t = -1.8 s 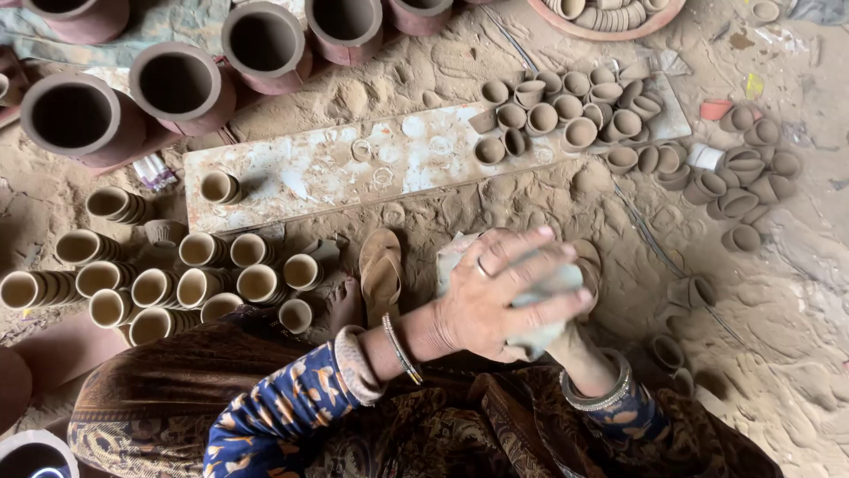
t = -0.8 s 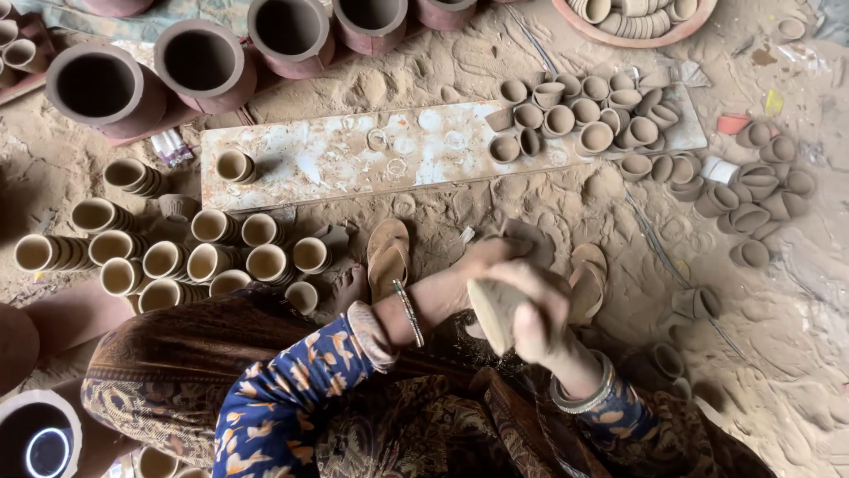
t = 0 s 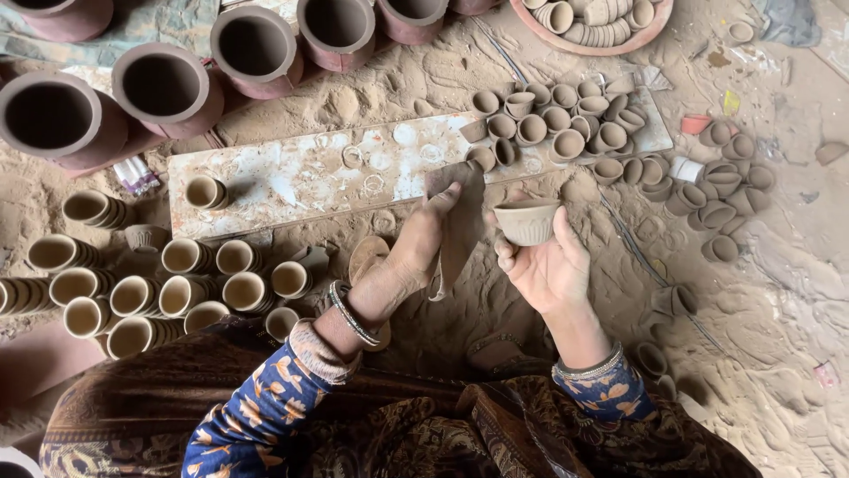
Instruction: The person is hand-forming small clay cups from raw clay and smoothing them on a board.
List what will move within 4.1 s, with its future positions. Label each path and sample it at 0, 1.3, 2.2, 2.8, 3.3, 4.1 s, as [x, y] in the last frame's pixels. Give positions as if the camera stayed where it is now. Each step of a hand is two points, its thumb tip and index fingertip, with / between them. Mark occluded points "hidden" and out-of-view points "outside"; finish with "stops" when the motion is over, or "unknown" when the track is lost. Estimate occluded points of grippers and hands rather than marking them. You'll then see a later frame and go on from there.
small ribbed clay cup: [527, 222] [505, 217] [511, 224] [520, 228] [528, 231] [501, 244]
grey-blue sandpaper sheet: [458, 223] [466, 229] [468, 231] [467, 236] [464, 242] [474, 214]
left hand: [455, 184]/[484, 180] [466, 185]/[500, 187] [473, 192]/[486, 180] [515, 242]/[521, 190] [517, 253]/[512, 200] [484, 217]/[483, 198]
right hand: [568, 204]/[515, 193] [510, 247]/[508, 222] [510, 254]/[510, 233] [518, 256]/[515, 248] [518, 251]/[520, 231] [498, 268]/[501, 253]

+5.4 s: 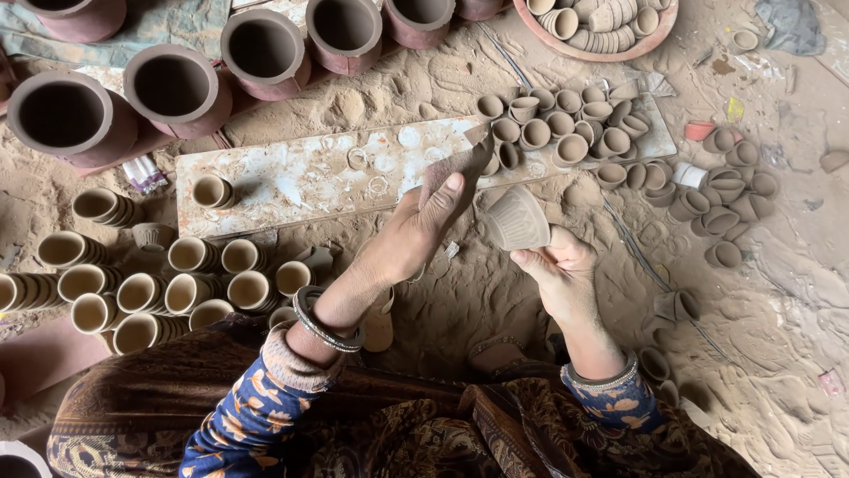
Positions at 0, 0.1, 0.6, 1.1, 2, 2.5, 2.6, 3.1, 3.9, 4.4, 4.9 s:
small ribbed clay cup: [516, 220] [514, 221] [521, 245] hidden hidden hidden [505, 252] [488, 254] [495, 242] [500, 235] [528, 225]
grey-blue sandpaper sheet: [458, 179] [458, 179] [476, 226] [470, 244] [495, 232] [490, 234] [490, 213] [467, 217] [455, 239] [465, 225] [504, 216]
left hand: [457, 176]/[463, 165] [463, 186]/[477, 161] [517, 237]/[525, 184] [521, 263]/[520, 212] [539, 270]/[528, 197] [533, 263]/[529, 198] [501, 222]/[495, 172] [459, 188]/[480, 176] [528, 251]/[514, 180] [454, 186]/[489, 187] [514, 235]/[513, 170]
right hand: [516, 251]/[518, 231] [514, 252]/[516, 230] [513, 257]/[513, 233] [521, 254]/[517, 236] [518, 258]/[519, 242] [520, 260]/[521, 265] [491, 263]/[497, 245] [491, 281]/[492, 265] [500, 266]/[507, 274] [530, 246]/[508, 215] [539, 253]/[544, 252]

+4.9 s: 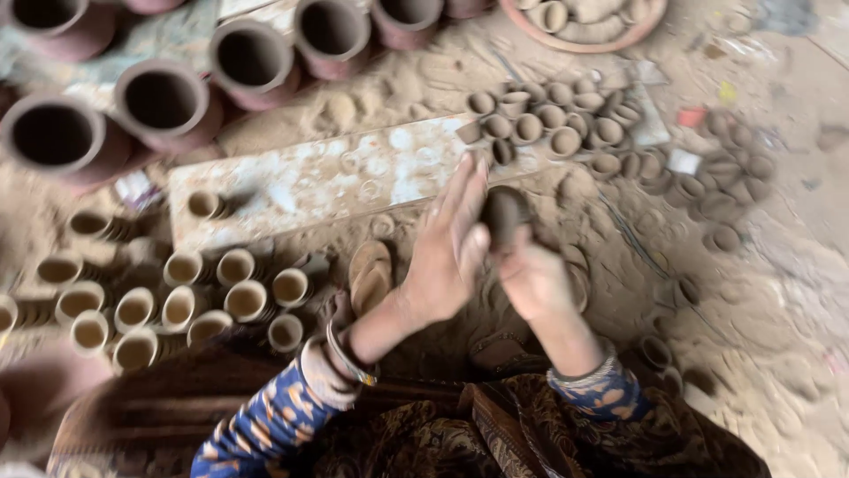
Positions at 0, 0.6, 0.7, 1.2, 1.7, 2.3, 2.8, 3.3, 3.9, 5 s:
small ribbed clay cup: [505, 218] [454, 254] [437, 260] [465, 241] [477, 236] [545, 241] [523, 251] [483, 253] [499, 256] [493, 258]
grey-blue sandpaper sheet: [475, 212] [450, 207] [433, 203] [434, 266] [461, 282] [433, 199] [463, 260] [448, 280] [437, 254] [441, 266]
left hand: [485, 230]/[479, 165] [467, 220]/[447, 159] [440, 202]/[435, 156] [415, 199]/[448, 197] [451, 212]/[468, 218] [428, 204]/[441, 188] [506, 303]/[532, 267] [486, 282]/[492, 253] [489, 286]/[514, 268] [496, 304]/[511, 273]
right hand: [519, 244]/[525, 243] [456, 283]/[463, 296] [444, 290]/[450, 300] [491, 248]/[477, 222] [508, 231]/[500, 214] [581, 193]/[545, 204] [550, 214]/[512, 220] [505, 222]/[477, 237] [519, 217]/[491, 230] [512, 219]/[488, 233]

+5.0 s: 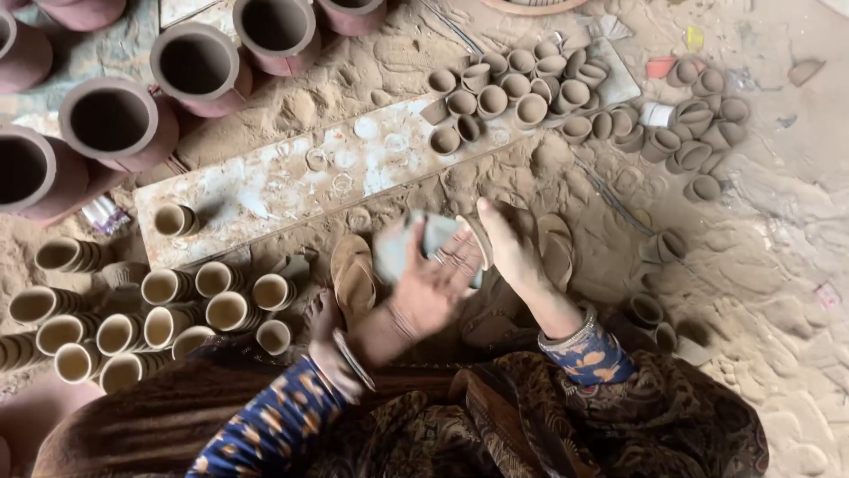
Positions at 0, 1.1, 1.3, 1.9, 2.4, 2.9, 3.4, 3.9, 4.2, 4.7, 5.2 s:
small ribbed clay cup: [478, 240] [523, 220] [513, 224] [532, 236] [525, 225] [529, 235] [531, 236] [526, 229] [532, 229] [538, 220] [495, 232]
grey-blue sandpaper sheet: [424, 252] [439, 244] [452, 256] [466, 255] [458, 261] [475, 269] [466, 264] [453, 241] [484, 253] [419, 206] [473, 247]
left hand: [483, 286]/[494, 254] [494, 271]/[503, 227] [510, 270]/[516, 224] [533, 285]/[542, 232] [532, 284]/[536, 247] [527, 287]/[540, 249] [533, 292]/[536, 257] [509, 267]/[522, 232] [483, 274]/[527, 246] [458, 223]/[475, 179] [512, 273]/[505, 227]
right hand: [493, 198]/[471, 215] [552, 191]/[520, 184] [539, 201]/[511, 201] [520, 238]/[550, 211] [550, 183]/[498, 203] [573, 206]/[523, 198] [559, 197]/[521, 206] [533, 213]/[537, 195] [544, 223]/[519, 203] [570, 190]/[533, 182] [536, 213]/[492, 208]

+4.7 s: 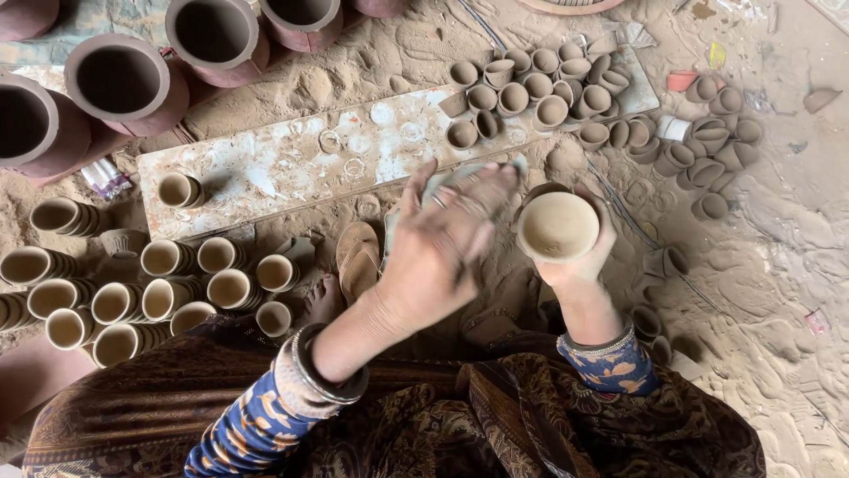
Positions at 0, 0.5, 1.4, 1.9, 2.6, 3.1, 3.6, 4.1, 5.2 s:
small ribbed clay cup: [557, 226] [516, 234] [490, 251] [512, 260] [561, 242] [577, 235] [546, 227] [539, 223] [519, 237]
grey-blue sandpaper sheet: [451, 199] [496, 247] [447, 240] [494, 293] [506, 290] [442, 222] [448, 191] [459, 191] [449, 236]
left hand: [488, 222]/[514, 178] [533, 277]/[531, 230] [491, 278]/[507, 253] [501, 331]/[541, 273] [502, 273]/[519, 265] [430, 199]/[450, 187] [447, 205]/[462, 169] [462, 219]/[474, 145] [500, 275]/[521, 249]
right hand: [594, 198]/[557, 186] [561, 218]/[515, 209] [513, 212]/[485, 240] [545, 258]/[514, 228] [594, 225]/[547, 212] [600, 194]/[554, 210] [584, 203]/[531, 197] [566, 192]/[514, 198] [540, 202]/[514, 219]

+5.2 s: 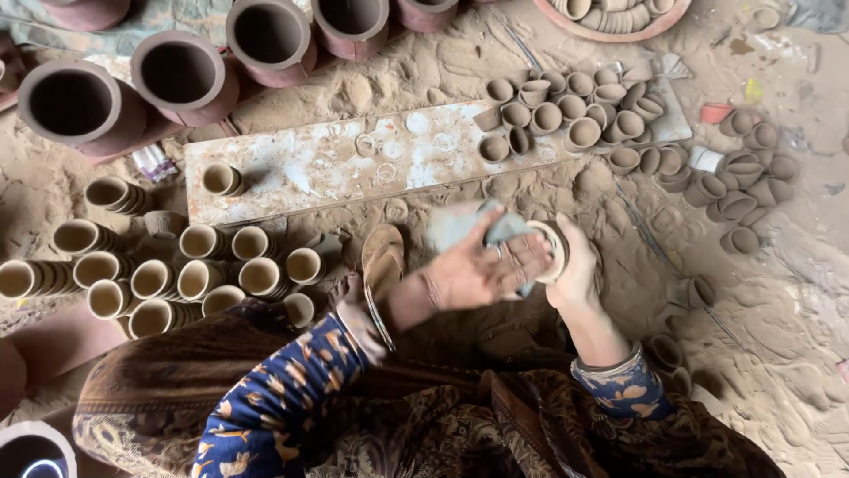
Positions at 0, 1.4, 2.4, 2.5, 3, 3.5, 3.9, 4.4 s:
small ribbed clay cup: [544, 251] hidden hidden hidden [507, 298] [512, 291] [529, 284] [599, 190]
grey-blue sandpaper sheet: [478, 242] [530, 290] [493, 271] [538, 294] [500, 264] [500, 270] [479, 278] [424, 151]
left hand: [524, 286]/[549, 262] [559, 366]/[594, 311] [517, 244]/[530, 250] [560, 299]/[584, 248] [526, 239]/[536, 215] [523, 249]/[550, 222] [493, 235]/[510, 231] [432, 152]/[430, 139]
right hand: [569, 219]/[541, 233] [531, 277]/[503, 257] [506, 288]/[506, 269] [508, 286]/[508, 266] [508, 303]/[509, 265] [519, 292]/[507, 280] [562, 260]/[510, 260] [608, 214]/[629, 176]

